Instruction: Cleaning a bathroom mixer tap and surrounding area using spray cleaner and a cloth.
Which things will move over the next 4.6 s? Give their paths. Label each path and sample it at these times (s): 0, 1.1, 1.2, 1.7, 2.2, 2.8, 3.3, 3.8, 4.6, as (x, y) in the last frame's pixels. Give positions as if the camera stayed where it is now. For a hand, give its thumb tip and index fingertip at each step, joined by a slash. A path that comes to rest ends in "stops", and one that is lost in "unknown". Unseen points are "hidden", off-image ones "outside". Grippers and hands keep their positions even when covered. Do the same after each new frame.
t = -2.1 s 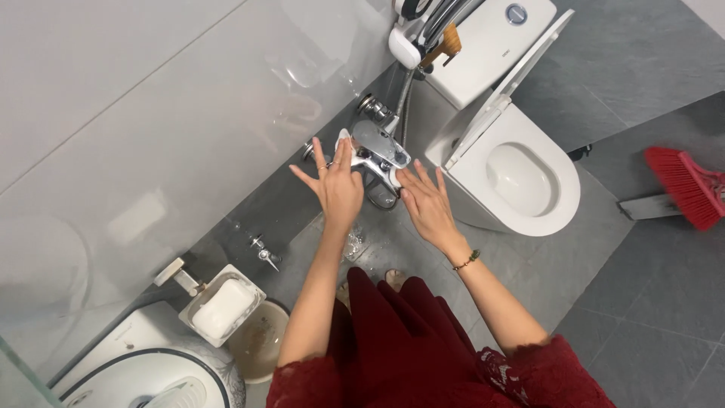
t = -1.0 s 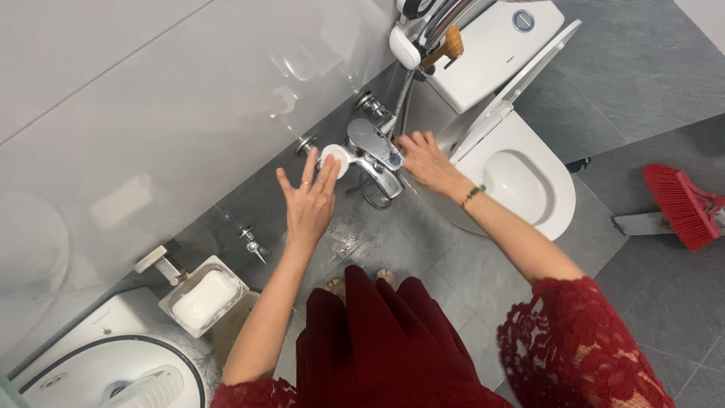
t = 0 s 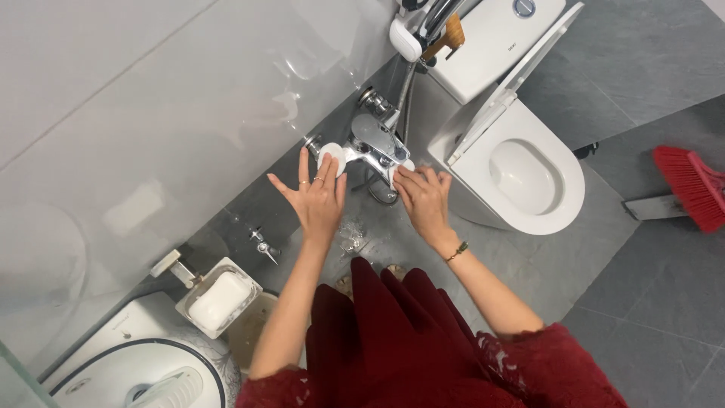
round white cotton pad: (331, 159) (308, 157) (306, 155) (313, 144) (315, 141) hidden hidden hidden (315, 166)
round white cotton pad: (401, 172) (341, 165) (344, 166) (346, 166) (333, 152) (309, 145) (305, 148) (311, 142) (350, 158)
left hand: (344, 173)/(337, 159) (294, 158)/(308, 155) (293, 157)/(308, 153) (313, 164)/(319, 145) (320, 157)/(323, 142) (296, 170)/(316, 157) (286, 165)/(310, 157) (286, 158)/(313, 151) (311, 159)/(315, 162)
right hand: (393, 183)/(393, 175) (350, 171)/(345, 163) (357, 170)/(347, 165) (334, 187)/(340, 167) (310, 193)/(323, 159) (301, 161)/(308, 148) (293, 165)/(304, 149) (293, 167)/(310, 144) (317, 199)/(342, 163)

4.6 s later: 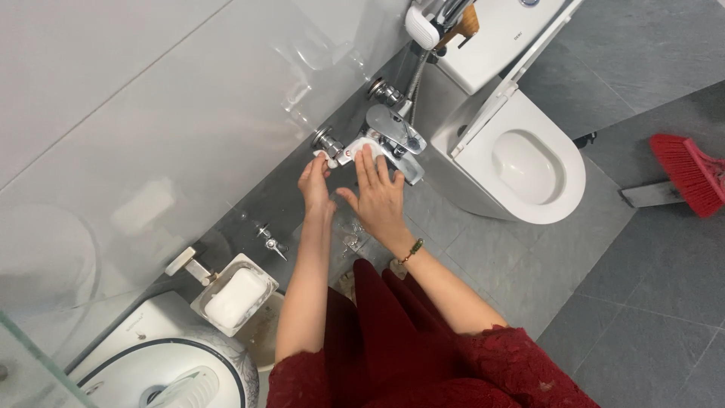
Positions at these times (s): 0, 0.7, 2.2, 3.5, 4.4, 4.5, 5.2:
round white cotton pad: (326, 160) (338, 139) (368, 109) (362, 138) (350, 150) (350, 148) (337, 165)
round white cotton pad: (366, 150) (365, 140) hidden (388, 145) (419, 174) (424, 161) hidden
left hand: (322, 153)/(325, 156) (343, 158)/(346, 146) (365, 128)/(366, 113) (368, 159)/(369, 140) (359, 176)/(357, 154) (360, 173)/(357, 152) (340, 178)/(335, 167)
right hand: (334, 192)/(357, 155) (339, 182)/(356, 145) (408, 151)/(392, 132) (372, 172)/(384, 146) (408, 204)/(411, 176) (413, 188)/(411, 164) (434, 140)/(401, 150)

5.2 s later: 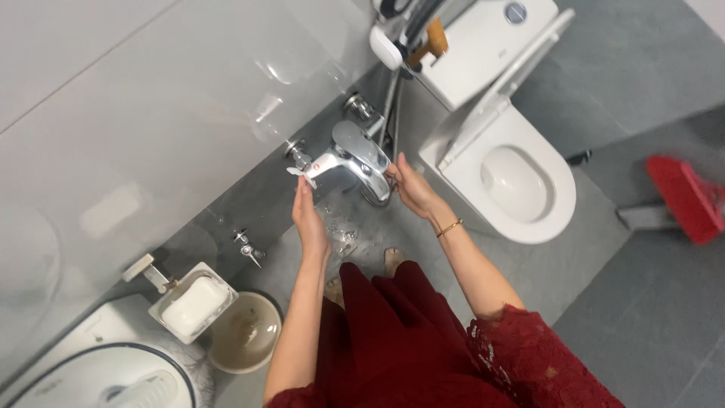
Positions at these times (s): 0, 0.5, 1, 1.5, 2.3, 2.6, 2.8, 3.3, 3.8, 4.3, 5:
round white cotton pad: (301, 175) (307, 179) (335, 171) (319, 177) (332, 182) (282, 184) (294, 172) stops
round white cotton pad: hidden hidden hidden (373, 141) (379, 125) (356, 113) (357, 109) (360, 103) (359, 102) (365, 107) (367, 105)
left hand: (302, 188)/(301, 176) (306, 178)/(304, 179) (336, 172)/(334, 171) (318, 186)/(316, 179) (330, 190)/(334, 184) (291, 189)/(289, 187) (290, 175)/(300, 173) (296, 167)/(308, 170) stops
right hand: (403, 153)/(372, 161) (405, 147)/(373, 159) (398, 132)/(363, 140) (404, 131)/(369, 132) (382, 124)/(382, 117) (360, 106)/(364, 99) (356, 112)/(367, 100) (364, 108)/(380, 112) (362, 115)/(374, 107) (363, 112)/(378, 113) (367, 109)/(382, 116)

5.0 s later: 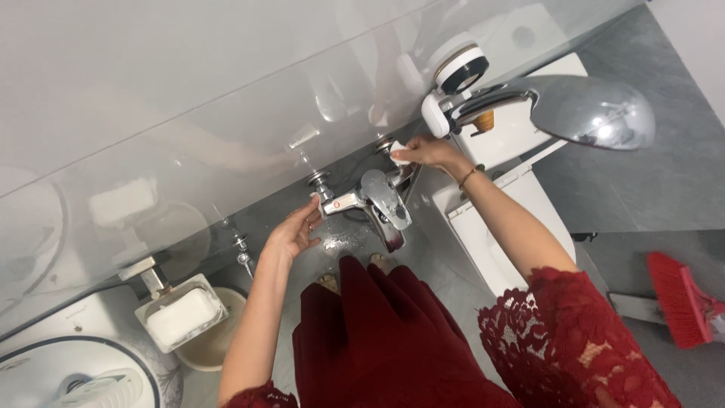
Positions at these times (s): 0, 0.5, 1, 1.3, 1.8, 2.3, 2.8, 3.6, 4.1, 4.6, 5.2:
round white cotton pad: (317, 202) (318, 195) (310, 199) (325, 190) (316, 186) (314, 187) (319, 180) (313, 191) stops
round white cotton pad: (399, 152) (393, 153) (399, 148) (394, 152) (388, 149) (391, 150) (402, 140) (372, 155) (395, 148) (394, 138) (379, 155)
left hand: (320, 196)/(322, 201) (323, 189)/(321, 198) (302, 199)/(310, 199) (331, 188)/(322, 187) (318, 185)/(314, 196) (318, 185)/(307, 193) (323, 189)/(315, 190) (314, 199)/(313, 196) (314, 195)/(312, 194) (317, 190)/(317, 191) (310, 193)/(313, 192)
right hand: (398, 156)/(411, 165) (387, 164)/(405, 162) (398, 151)/(410, 169) (396, 159)/(405, 167) (385, 155)/(403, 154) (390, 156)/(405, 163) (402, 145)/(410, 161) (363, 163)/(361, 158) (397, 147)/(396, 146) (392, 139)/(396, 137) (399, 159)/(387, 160)

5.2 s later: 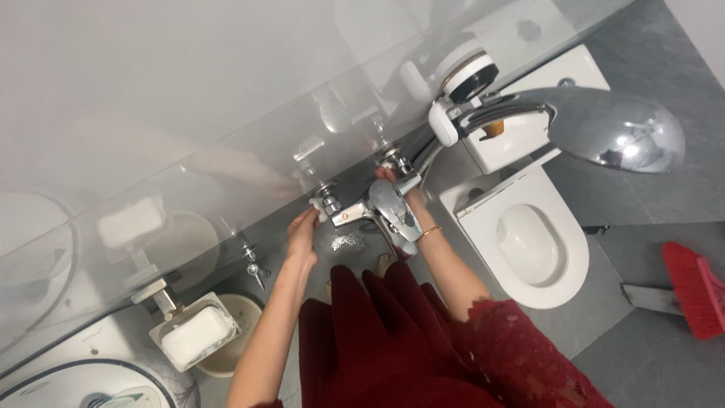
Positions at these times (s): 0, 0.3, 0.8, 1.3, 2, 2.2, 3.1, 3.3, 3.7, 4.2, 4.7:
round white cotton pad: (318, 209) (318, 208) (319, 208) (320, 206) (318, 203) (320, 206) (317, 203) (314, 204) (316, 196) (316, 198) (326, 189)
round white cotton pad: (386, 165) (384, 164) (378, 162) (384, 162) (410, 152) (408, 151) (339, 248) (340, 194) (337, 179) (344, 184) (339, 189)
left hand: (318, 209)/(321, 207) (319, 211)/(319, 207) (319, 210)/(318, 206) (317, 210)/(317, 206) (319, 208)/(319, 204) (321, 207)/(319, 204) (316, 202)/(317, 200) (315, 203)/(317, 201) (320, 194)/(320, 199) (320, 194)/(322, 198) (330, 190)/(327, 191)
right hand: (406, 169)/(394, 170) (381, 160)/(383, 166) (382, 153)/(375, 162) (379, 158)/(373, 163) (413, 158)/(409, 160) (416, 161)/(408, 161) (348, 249)/(344, 248) (334, 206)/(335, 195) (332, 180)/(340, 191) (343, 192)/(346, 190) (343, 196)/(336, 189)

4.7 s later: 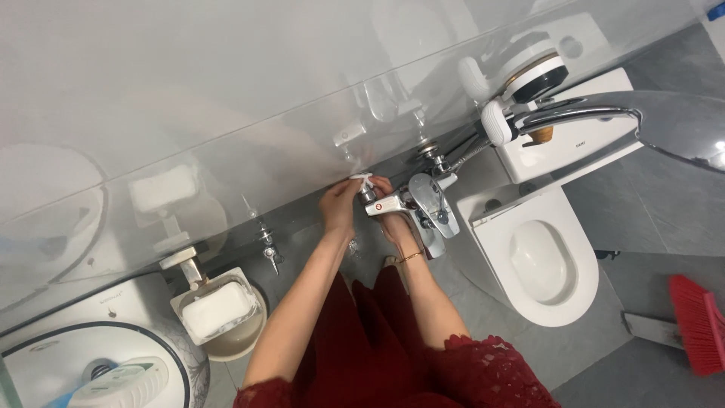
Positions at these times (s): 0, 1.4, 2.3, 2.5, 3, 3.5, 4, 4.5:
round white cotton pad: (358, 178) (373, 229) hidden hidden hidden hidden hidden hidden
round white cotton pad: (369, 180) (384, 257) hidden hidden hidden hidden hidden (462, 228)
chrome mixer tap lever: (433, 204) (433, 204) (433, 204) (433, 204) (425, 199) (425, 198) (420, 188) (433, 202)
left hand: (363, 180)/(358, 180) (370, 230)/(370, 226) (393, 204)/(409, 209) (391, 207)/(414, 211) (383, 211)/(422, 207) (385, 216)/(423, 213) (423, 202)/(419, 206) (444, 235)/(446, 228)
right hand: (372, 187)/(367, 180) (393, 261)/(392, 253) (453, 206)/(438, 202) (454, 220)/(440, 209) (466, 205)/(446, 205) (478, 200)/(445, 211) (477, 210)/(470, 207) (471, 231)/(473, 216)

